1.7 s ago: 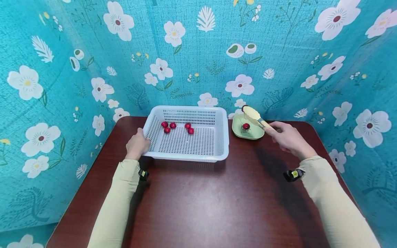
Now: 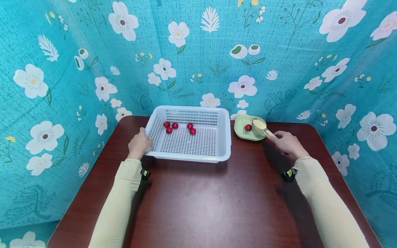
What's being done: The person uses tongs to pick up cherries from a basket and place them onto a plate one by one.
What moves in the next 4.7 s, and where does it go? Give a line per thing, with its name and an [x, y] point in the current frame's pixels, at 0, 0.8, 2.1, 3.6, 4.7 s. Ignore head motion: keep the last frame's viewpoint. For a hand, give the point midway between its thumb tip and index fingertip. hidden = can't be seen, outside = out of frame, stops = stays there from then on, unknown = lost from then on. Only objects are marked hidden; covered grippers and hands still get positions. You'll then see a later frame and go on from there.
yellow-tipped tongs: [267, 132] [270, 124] [210, 130] [204, 130] [209, 125]
red cherry: [193, 132] [193, 132] [193, 132] hidden [191, 116]
right hand: [272, 138] [276, 132] [216, 134] [208, 133] [216, 128]

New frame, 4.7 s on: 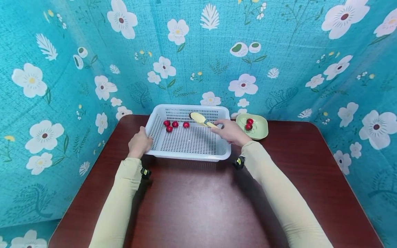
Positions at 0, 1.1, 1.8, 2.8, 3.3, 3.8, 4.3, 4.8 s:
yellow-tipped tongs: [209, 124] [231, 120] [241, 120] [260, 119] [269, 123] [272, 126] [271, 128] [269, 130]
red cherry: [191, 115] [212, 109] [222, 107] [243, 107] [255, 112] [257, 115] [257, 119] [255, 122]
right hand: [216, 127] [238, 125] [247, 125] [266, 125] [276, 129] [278, 132] [277, 135] [275, 137]

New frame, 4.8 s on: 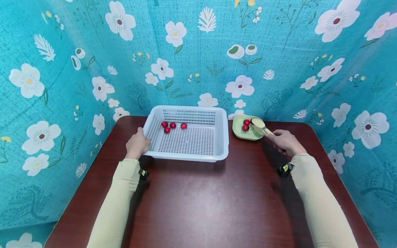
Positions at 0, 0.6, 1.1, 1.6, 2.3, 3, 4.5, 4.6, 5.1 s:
yellow-tipped tongs: [265, 130] [268, 129] [271, 119] [254, 122] [225, 125] [201, 129] [195, 128] [196, 127] [199, 124]
red cherry: [252, 121] [253, 124] [250, 130] stops
red cherry: [184, 126] [184, 126] [184, 126] [184, 126] [184, 126] [184, 126] [180, 124] [179, 123] [181, 119]
right hand: [271, 137] [274, 135] [277, 126] [261, 127] [233, 131] [209, 134] [202, 131] [202, 130] [207, 127]

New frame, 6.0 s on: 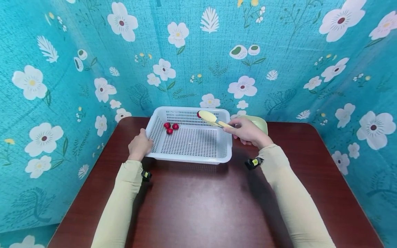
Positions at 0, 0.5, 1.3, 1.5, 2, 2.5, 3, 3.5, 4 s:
yellow-tipped tongs: [220, 123] [229, 124] [246, 122] [251, 122] [260, 123] [270, 127] [272, 130] stops
red cherry: [199, 114] [208, 114] [224, 110] [228, 110] [240, 110] [252, 115] [257, 121] stops
right hand: [228, 129] [238, 131] [254, 130] [259, 130] [268, 132] [277, 136] [280, 140] [277, 140] [275, 139]

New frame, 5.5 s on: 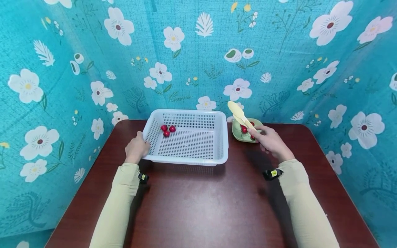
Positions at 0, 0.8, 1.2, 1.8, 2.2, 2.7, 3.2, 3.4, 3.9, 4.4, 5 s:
yellow-tipped tongs: [247, 123] [210, 129] [197, 124] [182, 126] [182, 133] [178, 134] [181, 135] [181, 134] [187, 131] [196, 129] [210, 127]
red cherry: [166, 134] [166, 134] [166, 134] [166, 134] [166, 134] [166, 134] [165, 135] [164, 133] [167, 127] [175, 124] [190, 118]
right hand: [254, 130] [219, 138] [208, 133] [191, 132] [188, 135] [185, 136] [187, 137] [188, 135] [194, 132] [203, 131] [219, 131]

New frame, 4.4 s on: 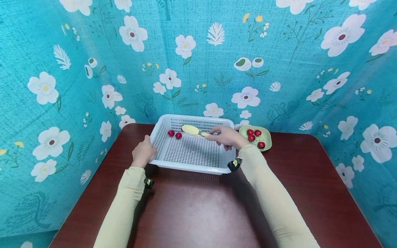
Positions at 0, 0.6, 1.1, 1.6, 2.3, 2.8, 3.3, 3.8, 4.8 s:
yellow-tipped tongs: [203, 134] [218, 133] [225, 135] [233, 136] [247, 136] [260, 136] [267, 138] [270, 144] [275, 144]
red cherry: [182, 129] [197, 124] [204, 123] [211, 124] [225, 123] [239, 123] [248, 126] [253, 133] [259, 137]
right hand: [210, 137] [227, 138] [233, 140] [241, 142] [254, 142] [267, 143] [275, 145] [278, 149] [282, 150]

